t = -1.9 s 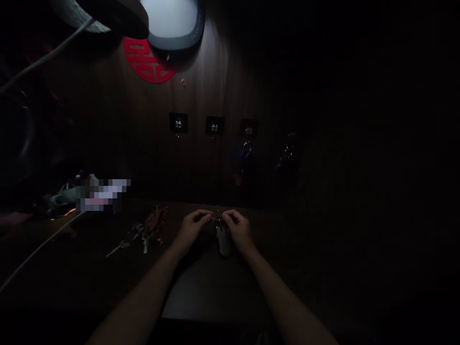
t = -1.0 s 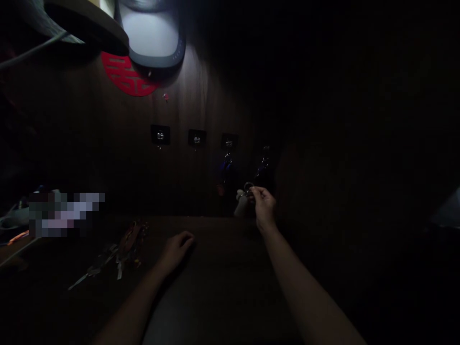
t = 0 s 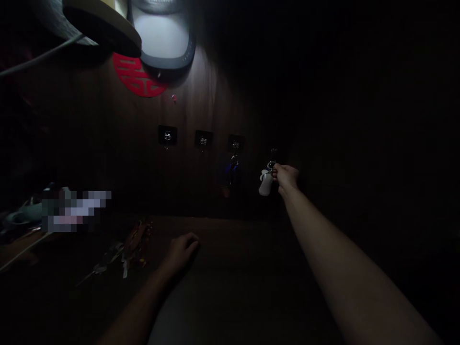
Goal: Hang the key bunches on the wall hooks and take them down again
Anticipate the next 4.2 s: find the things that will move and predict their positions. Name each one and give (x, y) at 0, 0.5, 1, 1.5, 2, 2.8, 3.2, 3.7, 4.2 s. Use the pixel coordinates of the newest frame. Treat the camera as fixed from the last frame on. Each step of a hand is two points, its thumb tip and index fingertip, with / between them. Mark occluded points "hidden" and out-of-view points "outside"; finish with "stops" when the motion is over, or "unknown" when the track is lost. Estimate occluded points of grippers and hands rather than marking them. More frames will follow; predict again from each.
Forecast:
key bunch with red-orange lanyard: (136, 244) (136, 244) (136, 244) (136, 244) (142, 238) (173, 258) (193, 254) (206, 252) (219, 241)
key with yellow tag: hidden hidden hidden hidden hidden hidden (142, 230) (174, 246) (171, 250)
left hand: (198, 242)/(201, 244) (198, 243)/(200, 245) (196, 246)/(200, 245) (175, 260)/(184, 258) (158, 248)/(159, 238) (149, 243)/(157, 231) (143, 241)/(145, 228) (147, 245)/(158, 227) (162, 251)/(167, 247)
right hand: (274, 165)/(274, 167) (269, 188)/(271, 184) (226, 228)/(224, 224) (213, 239)/(207, 238) (210, 240)/(205, 240) (185, 259)/(180, 251) (206, 241)/(204, 245) (215, 234)/(212, 236) (182, 263)/(172, 252)

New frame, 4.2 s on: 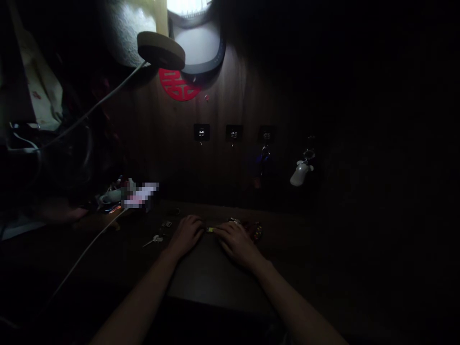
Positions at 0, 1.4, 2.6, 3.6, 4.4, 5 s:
key with yellow tag: (210, 230) (225, 208) (233, 154) stops
small dark key bunch: hidden hidden hidden hidden (197, 225) (221, 226)
left hand: (202, 231)/(206, 228) (220, 198)/(216, 202) (234, 155)/(231, 151) (208, 220)/(211, 215) (199, 226)/(201, 222) (218, 223)/(221, 224)
right hand: (221, 241)/(211, 231) (231, 228)/(226, 218) (233, 229)/(228, 226) (231, 228)/(226, 226) (232, 228)/(227, 226) (227, 233)/(221, 222)

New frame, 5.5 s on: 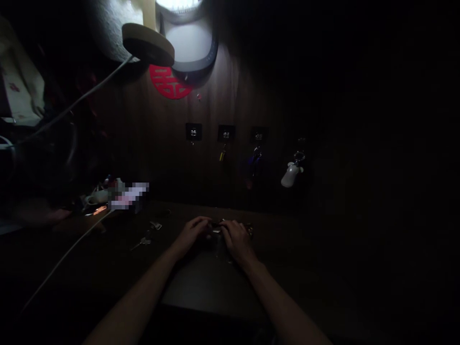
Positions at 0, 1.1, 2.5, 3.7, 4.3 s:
small dark key bunch: (215, 227) (216, 227) (221, 229) (224, 150) (225, 151)
left hand: (208, 221)/(212, 221) (212, 225)/(214, 220) (220, 233)/(223, 225) (223, 143)/(223, 146) (223, 147)/(223, 148)

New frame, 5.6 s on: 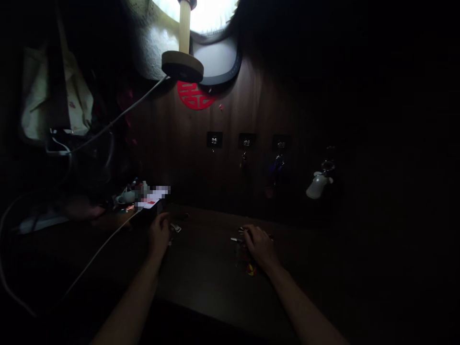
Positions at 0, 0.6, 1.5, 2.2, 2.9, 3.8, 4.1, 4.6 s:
key with black fob: (181, 216) (181, 216) (210, 233) (211, 233) (219, 234) (207, 234) (209, 221) (225, 190)
silver key bunch: (172, 233) (173, 230) (180, 226) stops
left hand: (166, 219)/(170, 213) (173, 224)/(178, 216) (205, 242)/(209, 225) (203, 239)/(209, 231) (199, 234)/(204, 228) (204, 225)/(205, 227) (208, 212)/(208, 214) (226, 184)/(225, 183)
right hand: (246, 232)/(242, 230) (249, 230)/(245, 227) (235, 237)/(230, 235) (220, 242)/(217, 238) (225, 227)/(224, 225) (219, 238)/(212, 234) (225, 232)/(218, 230) (249, 228)/(244, 226)

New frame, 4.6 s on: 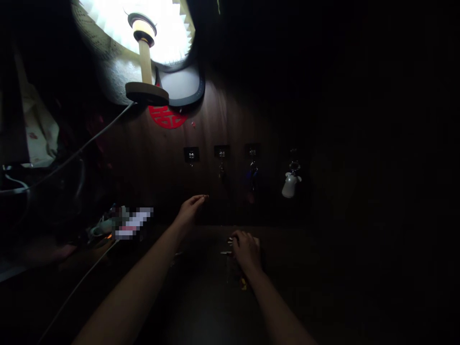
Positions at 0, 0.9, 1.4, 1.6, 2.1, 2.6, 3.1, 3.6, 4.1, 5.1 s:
key with black fob: (207, 203) (222, 171) (221, 177) stops
dark key on metal ring: hidden hidden hidden hidden hidden (186, 252) (182, 254) (187, 247) (196, 251) (204, 249)
left hand: (206, 197)/(206, 197) (223, 167)/(223, 165) (220, 182)/(217, 178) (215, 199)/(214, 194) (193, 225)/(192, 221) (170, 234)/(170, 230) (182, 256)/(188, 249) (188, 245)/(190, 245) (194, 245)/(196, 247) (201, 251)/(207, 246)
right hand: (236, 238)/(231, 237) (239, 241)/(234, 241) (238, 241)/(234, 241) (238, 241)/(234, 241) (237, 241)/(233, 242) (236, 241)/(233, 241) (235, 241)/(232, 242) (217, 245)/(211, 244) (202, 261)/(199, 248) (209, 244)/(208, 245)

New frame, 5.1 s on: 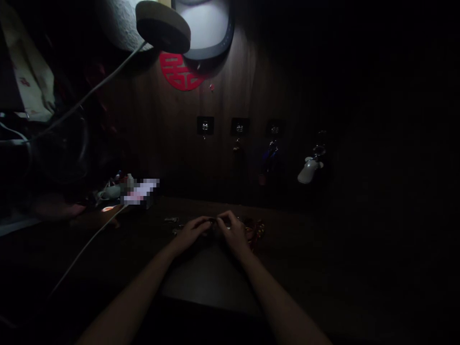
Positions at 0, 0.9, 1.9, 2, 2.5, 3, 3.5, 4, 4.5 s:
dark key on metal ring: (213, 223) (211, 223) (207, 218) (208, 209) (222, 162) (237, 145) (237, 146) stops
left hand: (210, 224)/(215, 220) (211, 227)/(215, 215) (207, 211)/(208, 212) (209, 203)/(209, 205) (224, 156)/(223, 157) (240, 140)/(239, 136) (237, 146)/(238, 141) (226, 168)/(226, 161) (212, 210)/(216, 204)
right hand: (219, 218)/(217, 219) (214, 224)/(208, 220) (225, 214)/(221, 213) (230, 214)/(226, 212) (242, 213)/(238, 211) (241, 215)/(236, 212) stops

